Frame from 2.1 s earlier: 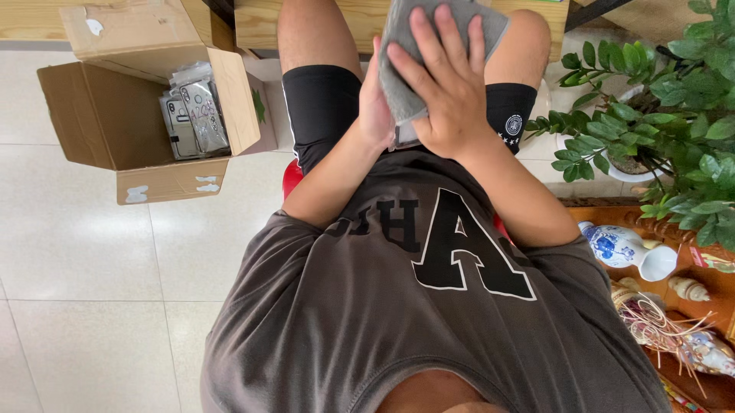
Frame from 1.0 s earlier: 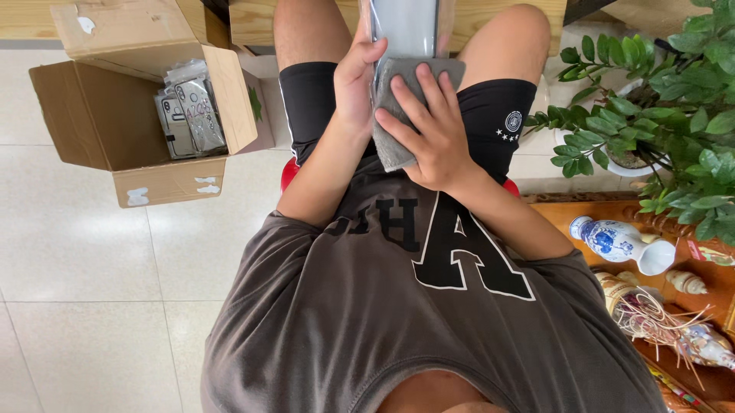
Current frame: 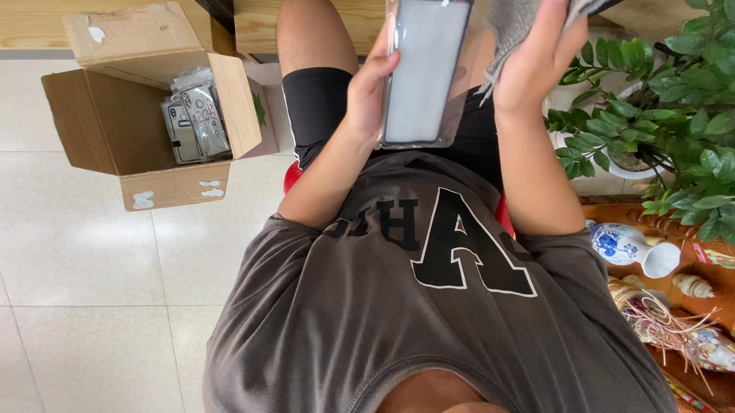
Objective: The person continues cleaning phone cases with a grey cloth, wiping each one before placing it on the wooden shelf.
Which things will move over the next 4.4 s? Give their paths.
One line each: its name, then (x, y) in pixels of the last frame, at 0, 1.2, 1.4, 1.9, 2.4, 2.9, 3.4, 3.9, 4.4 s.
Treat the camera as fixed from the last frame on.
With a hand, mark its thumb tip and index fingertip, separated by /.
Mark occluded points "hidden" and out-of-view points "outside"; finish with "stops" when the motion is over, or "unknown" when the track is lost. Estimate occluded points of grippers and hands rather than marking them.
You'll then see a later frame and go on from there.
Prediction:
grey cloth: (523, 25) (440, 41) (480, 29) (496, 57) (468, 35) (486, 53) (485, 54) (499, 58) (453, 82)
bagged sunflower LOVE phone case: (425, 69) (417, 87) (435, 91) (439, 84) (435, 94) (433, 78) (431, 91) (424, 93) (406, 73)
left hand: (399, 62)/(410, 9) (414, 85)/(428, 26) (432, 113)/(444, 43) (431, 95)/(436, 22) (433, 110)/(441, 39) (425, 90)/(434, 28) (419, 100)/(438, 20) (408, 87)/(412, 21) (400, 38)/(412, 18)
right hand: (560, 2)/outside (423, 73)/(416, 26) (479, 39)/(472, 4) (491, 85)/(506, 39) (464, 52)/(457, 17) (482, 78)/(489, 40) (495, 28)/(481, 36) (505, 52)/(499, 35) (481, 91)/(464, 65)

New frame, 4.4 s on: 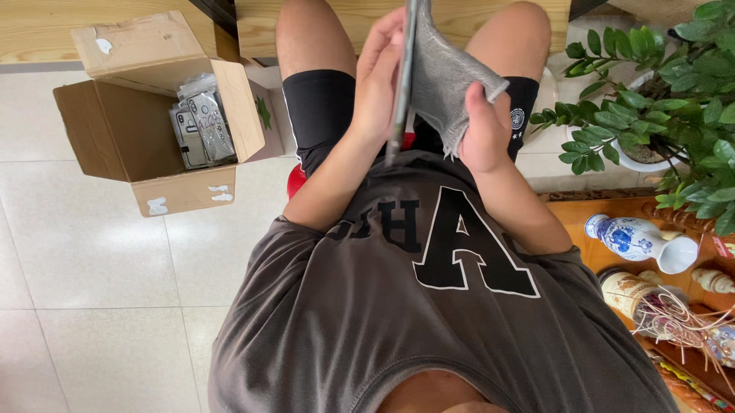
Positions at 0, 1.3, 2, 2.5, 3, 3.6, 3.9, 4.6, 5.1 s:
grey cloth: (450, 83) (391, 141) (444, 130) (453, 121) (460, 105) (437, 113) (433, 112) (437, 110) (432, 91)
bagged sunflower LOVE phone case: (403, 75) (378, 59) (417, 39) (415, 42) (428, 27) outside outside outside outside
left hand: (395, 40)/(408, 20) (321, 32)/outside (351, 19)/outside (411, 54)/(414, 13) (424, 40)/(420, 4) outside unknown
right hand: (478, 90)/(462, 65) (388, 184)/(360, 162) (469, 109)/(450, 99) (470, 110)/(459, 84) (488, 83)/(478, 59) (457, 93)/(439, 84) (450, 95)/(430, 86) (458, 91)/(437, 82) (452, 83)/(459, 101)

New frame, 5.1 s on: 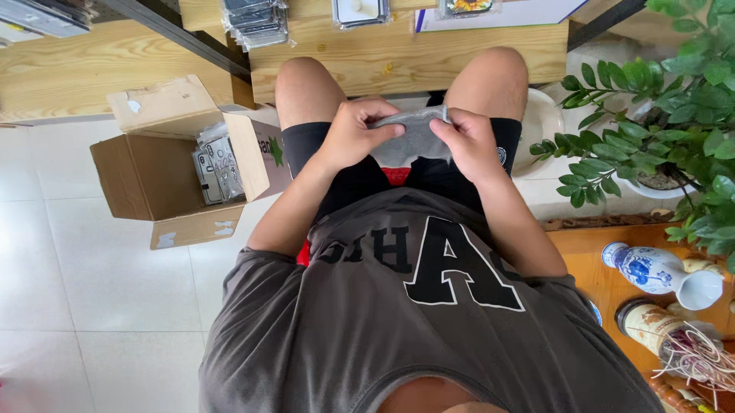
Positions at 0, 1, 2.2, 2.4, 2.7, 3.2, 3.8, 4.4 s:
grey cloth: (411, 135) (420, 102) (431, 105) (415, 112) (416, 110) (417, 115) (473, 98) (404, 109)
packaged red flower bouquet phone case: (361, 7) (361, 7) (361, 7) (361, 7) (353, 9) (358, 46) (397, 65) (395, 98)
left hand: (405, 137)/(405, 126) (429, 132)/(435, 108) (353, 23)/(353, 40) outside/(326, 26) (338, 19)/(328, 13) (364, 103)/(355, 65) (372, 112)/(372, 55) (357, 140)/(380, 92)
right hand: (431, 126)/(440, 142) (416, 193)/(429, 124) (456, 90)/(432, 86) (441, 89)/(427, 88) (440, 89)/(426, 88) (439, 94)/(427, 92) (503, 114)/(493, 90) (387, 185)/(363, 122)

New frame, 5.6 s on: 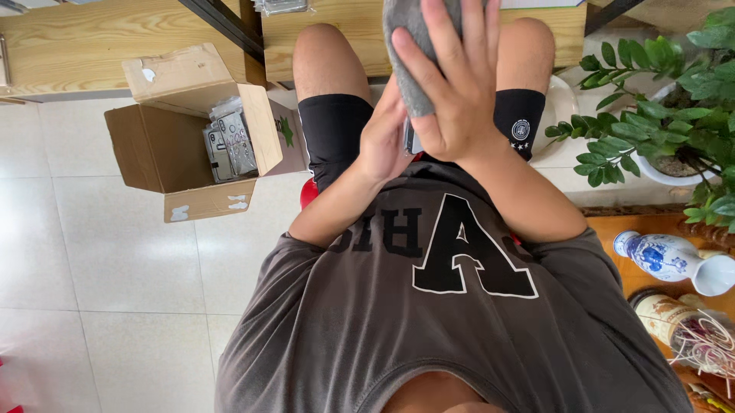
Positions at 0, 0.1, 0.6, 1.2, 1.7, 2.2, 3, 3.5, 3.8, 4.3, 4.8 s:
grey cloth: (427, 44) (426, 50) (404, 100) (456, 96) (452, 56) (438, 89) (457, 81) (444, 95) (511, 55) (421, 63) (450, 39)
packaged red flower bouquet phone case: (416, 86) (413, 80) (398, 44) (394, 54) (406, 69) (354, 37) (373, 55) (341, 35) (413, 74) (424, 128) (424, 96)
left hand: (402, 101)/(421, 58) (370, 89)/(410, 56) (367, 71)/(370, 13) (379, 87)/(380, 31) (393, 77)/(411, 57) (372, 56)/(340, 23) (394, 75)/(366, 38) (364, 49)/(340, 19) (388, 52)/(427, 56) (384, 46)/(433, 44) (421, 96)/(447, 81)
right hand: (416, 109)/(396, 39) (403, 129)/(381, 63) (399, 182)/(372, 129) (498, 102)/(470, 77) (443, 104)/(457, 50) (463, 101)/(464, 58) (479, 77)/(470, 42) (474, 105)/(456, 88) (522, 89)/(524, 35) (411, 99)/(386, 57) (422, 81)/(417, 26)

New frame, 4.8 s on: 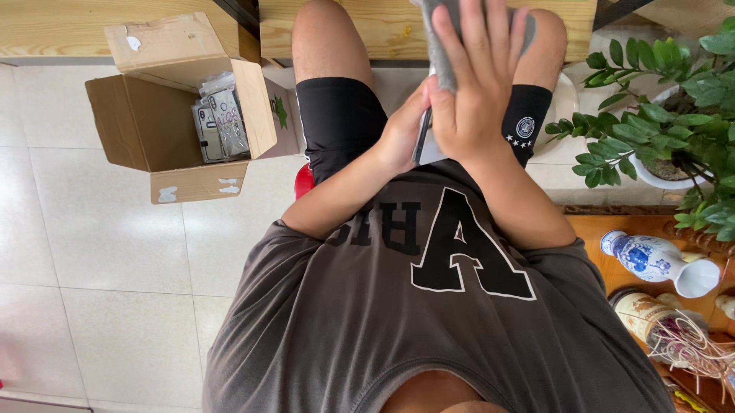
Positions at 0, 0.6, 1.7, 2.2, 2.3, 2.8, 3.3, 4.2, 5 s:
grey cloth: (473, 34) (415, 88) (469, 73) (435, 60) (437, 52) (520, 77) (436, 64) (463, 94) (447, 46)
packaged red flower bouquet phone case: (436, 92) (407, 43) (427, 90) (412, 101) (417, 109) (427, 97) (419, 90) (403, 79) (425, 108)
left hand: (433, 92)/(461, 77) (381, 51)/(401, 13) (417, 113)/(431, 94) (433, 125)/(447, 114) (421, 131)/(442, 105) (416, 119)/(433, 46) (427, 130)/(441, 120) (363, 59)/(415, 66) (415, 109)/(442, 54)
right hand: (440, 78)/(439, 18) (391, 156)/(379, 119) (475, 130)/(465, 60) (428, 124)/(399, 70) (444, 97)/(426, 46) (536, 90)/(528, 41) (427, 118)/(394, 71) (496, 95)/(479, 107) (441, 69)/(429, 32)

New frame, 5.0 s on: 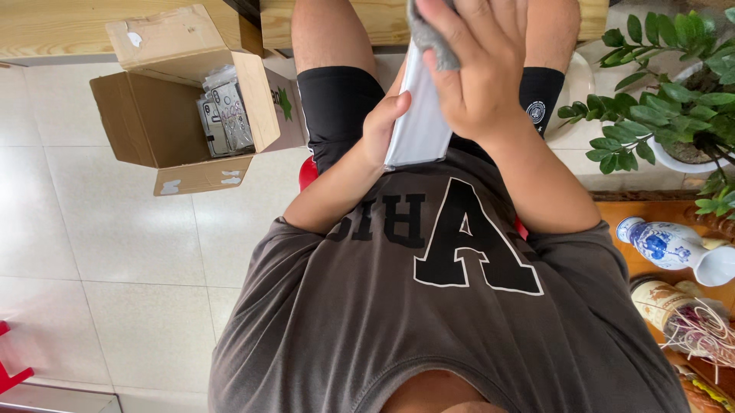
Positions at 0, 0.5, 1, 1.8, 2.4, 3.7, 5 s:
grey cloth: (442, 23) (448, 68) (448, 37) (441, 50) (505, 51) (478, 71) (412, 91)
packaged red flower bouquet phone case: (423, 92) (395, 54) (419, 99) (424, 87) (427, 78) (427, 75) (384, 39)
left hand: (411, 93)/(440, 34) (361, 36)/outside (413, 93)/(421, 11) (437, 114)/(448, 103) (417, 113)/(430, 49) (418, 110)/(425, 58) outside
right hand: (436, 49)/(423, 9) (450, 132)/(441, 77) (422, 85)/(411, 35) (427, 111)/(398, 60) (543, 35)/outside (507, 25)/(478, 40) (404, 131)/(377, 107)

